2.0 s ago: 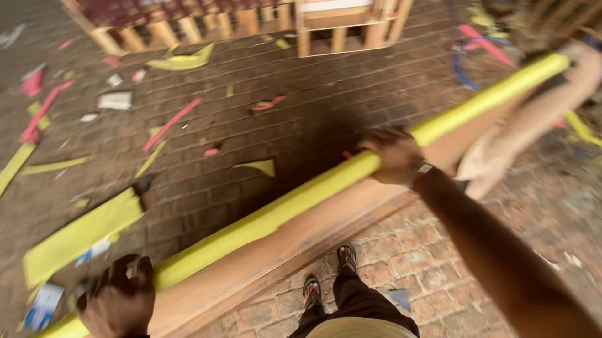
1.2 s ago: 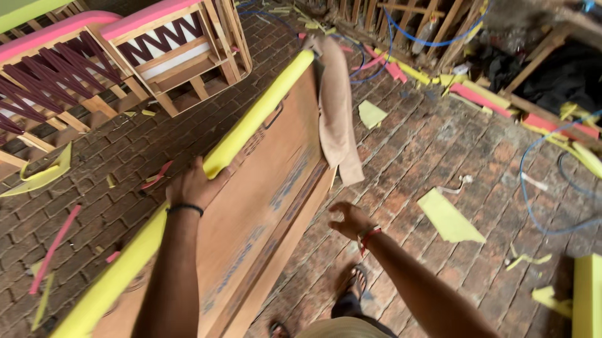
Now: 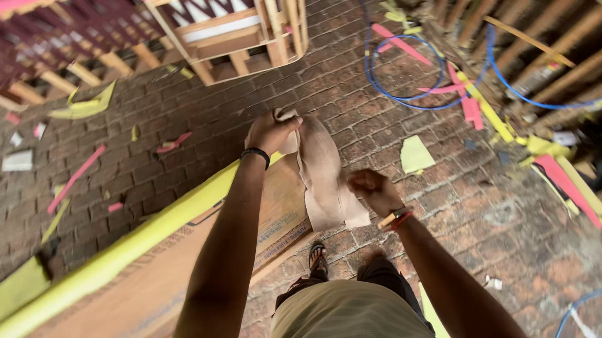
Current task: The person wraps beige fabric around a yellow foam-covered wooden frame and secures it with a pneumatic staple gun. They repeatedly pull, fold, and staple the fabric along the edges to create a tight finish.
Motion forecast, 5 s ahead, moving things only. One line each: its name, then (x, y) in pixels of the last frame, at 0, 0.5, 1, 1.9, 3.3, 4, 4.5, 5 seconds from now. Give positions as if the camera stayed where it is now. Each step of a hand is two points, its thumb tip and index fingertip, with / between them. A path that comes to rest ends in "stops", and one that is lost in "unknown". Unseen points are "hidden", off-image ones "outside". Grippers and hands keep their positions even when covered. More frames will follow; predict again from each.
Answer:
wooden frame with yellow foam edge: (160, 272) (139, 266) (123, 263) (169, 219) (141, 256) (184, 281) stops
beige fabric: (322, 174) (307, 154) (297, 143) (277, 138) (264, 176) (266, 193) (270, 192) (274, 196)
left hand: (300, 119)/(290, 121) (272, 109)/(252, 104) (257, 109)/(235, 105) (198, 118)/(196, 129) (296, 224)/(290, 228) (307, 241)/(310, 233) (314, 245)/(319, 239) (313, 240)/(320, 231)
right hand: (350, 187)/(351, 176) (277, 102)/(269, 111) (263, 118)/(259, 118) (238, 134)/(232, 152) (249, 173)/(253, 196) (301, 230)/(290, 234) (314, 228)/(318, 235) (322, 239)/(318, 242)

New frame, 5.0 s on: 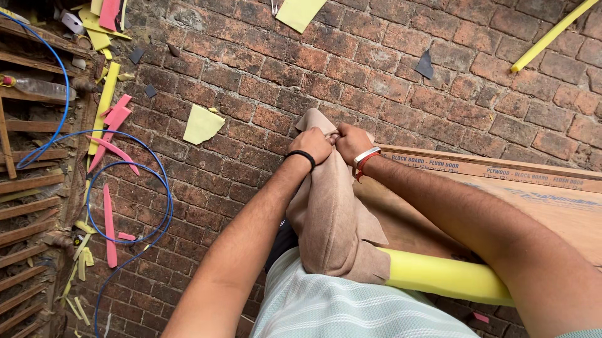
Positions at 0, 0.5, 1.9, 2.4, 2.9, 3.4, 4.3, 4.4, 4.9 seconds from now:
beige fabric: (334, 211) (334, 215) (339, 223) (340, 217) (336, 217) (340, 214) (340, 219) (339, 218) (345, 215)
left hand: (336, 138)/(321, 140) (326, 129)/(322, 130) (350, 135)/(337, 150) (327, 139)/(316, 140) (319, 147)/(309, 147) (359, 145)/(356, 135) (350, 147)/(357, 150) (349, 148)/(357, 146) (312, 138)/(315, 139)
right hand: (327, 130)/(333, 131) (313, 115)/(325, 125) (338, 141)/(332, 156) (338, 130)/(345, 122) (326, 132)/(335, 125) (337, 141)/(338, 145) (345, 147)/(353, 148) (343, 144)/(357, 127) (320, 158)/(313, 174)

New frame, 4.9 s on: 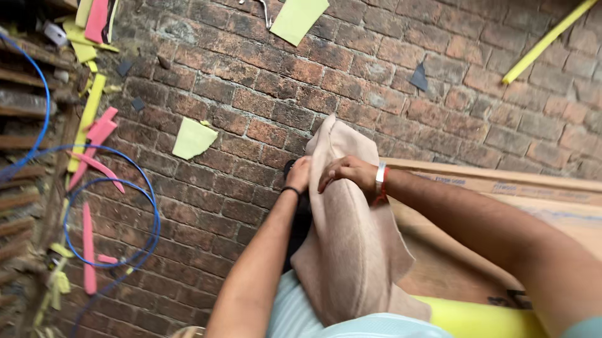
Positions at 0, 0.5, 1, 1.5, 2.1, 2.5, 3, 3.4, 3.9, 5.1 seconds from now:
beige fabric: (350, 230) (327, 224) (323, 216) (341, 238) (345, 217) (347, 204) (348, 217) (350, 221) (349, 228) (351, 235)
left hand: (313, 151)/(315, 152) (287, 191)/(285, 192) (293, 185)/(275, 176) (342, 154)/(354, 170) (342, 158)/(334, 140) (341, 155)/(334, 144) (340, 162)/(335, 151) (349, 173)/(346, 159) (350, 184)/(344, 169) (328, 160)/(333, 161)
right hand: (325, 173)/(317, 189) (307, 164)/(299, 177) (305, 138)/(292, 142) (330, 134)/(322, 130) (336, 166)/(327, 158) (324, 137)/(332, 158) (340, 156)/(354, 172) (340, 160)/(338, 173) (336, 177)/(350, 170) (331, 194)/(331, 163)

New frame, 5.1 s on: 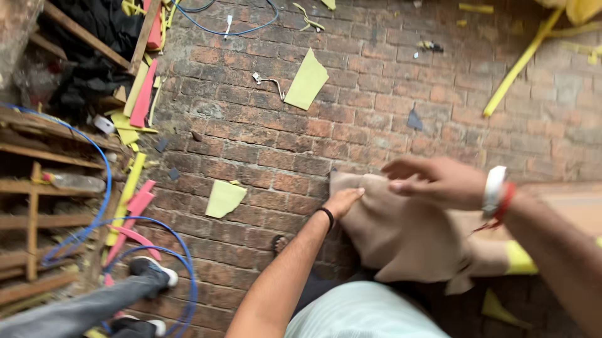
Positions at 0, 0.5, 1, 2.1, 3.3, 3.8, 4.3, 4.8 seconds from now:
wooden frame with yellow foam edge: (555, 225) (555, 225) (555, 225) (555, 225) (555, 225) (555, 225) (555, 225) (596, 265)
beige fabric: (409, 230) (421, 264) (421, 264) (421, 264) (421, 264) (421, 264) (429, 227) (418, 258)
blue pneumatic staple gun: hidden hidden outside outside (325, 100) (505, 154) (583, 214) (575, 255)
left hand: (363, 187)/(366, 189) (254, 152)/(262, 155) (158, 80)/(171, 86) (60, 8)/outside (328, 124)/(329, 125) (432, 162)/(437, 150) (445, 215)/(435, 201) (428, 258)/(411, 231)
right hand: (396, 188)/(384, 172) (294, 170)/(292, 149) (216, 45)/(215, 46) (172, 8)/(186, 13) (343, 182)/(358, 170) (487, 181)/(485, 156) (550, 202)/(520, 192) (559, 233)/(538, 225)

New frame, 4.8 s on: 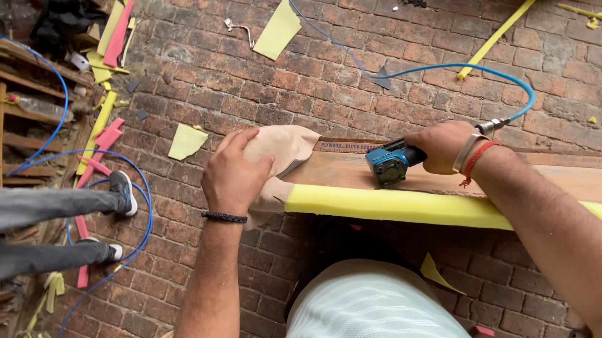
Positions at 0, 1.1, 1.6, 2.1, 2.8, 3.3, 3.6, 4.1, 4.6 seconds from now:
wooden frame with yellow foam edge: (461, 192) (419, 275) (396, 244) stops
beige fabric: (273, 164) (276, 247) (272, 268) (284, 253) (287, 254) (288, 250) (282, 260) stops
blue pneumatic staple gun: (400, 158) (358, 216) (353, 217) (356, 213) stops
left hand: (270, 158)/(256, 130) (259, 296)/(251, 261) (289, 220)/(285, 196) (293, 194)/(289, 178) (299, 186)/(291, 174) (300, 175)/(291, 167) (295, 213)/(295, 201) (292, 219)/(297, 209) (290, 215)/(283, 212)
right hand: (432, 159)/(418, 153) (368, 219)/(359, 207) (357, 214)/(356, 206) (299, 202)/(312, 200) (302, 190)/(304, 194) (289, 185)/(294, 183) (284, 183)/(294, 177) (297, 212)/(309, 212) (292, 212)/(305, 211)

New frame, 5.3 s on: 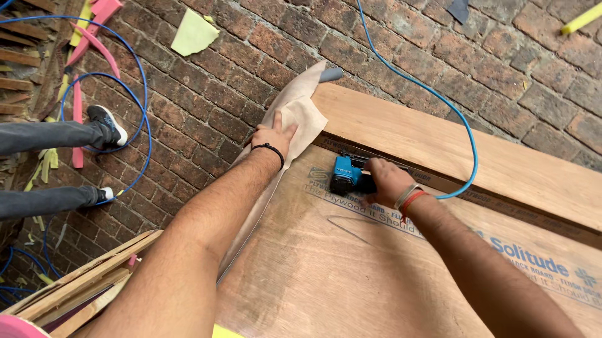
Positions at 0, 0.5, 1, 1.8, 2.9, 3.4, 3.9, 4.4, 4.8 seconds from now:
beige fabric: (282, 150) (282, 148) (278, 144) (263, 167) (218, 192) (213, 198) (205, 201) (211, 193) (204, 194)
blue pneumatic staple gun: (362, 177) (325, 139) (310, 141) (296, 159) (260, 186) (245, 167) (223, 187) (233, 201) (182, 221)
left hand: (281, 143)/(282, 110) (275, 142)/(276, 106) (272, 140)/(265, 103) (259, 143)/(236, 148) (252, 242)/(242, 209) (266, 255)/(242, 215) (268, 264)/(242, 223) (270, 264)/(246, 225) (266, 258)/(251, 236)
right hand: (363, 203)/(366, 168) (310, 149)/(323, 151) (300, 150)/(307, 152) (292, 161)/(299, 165) (278, 171)/(287, 172) (294, 163)/(285, 159) (287, 179)/(283, 170) (302, 187)/(290, 175) (274, 198)/(268, 190)

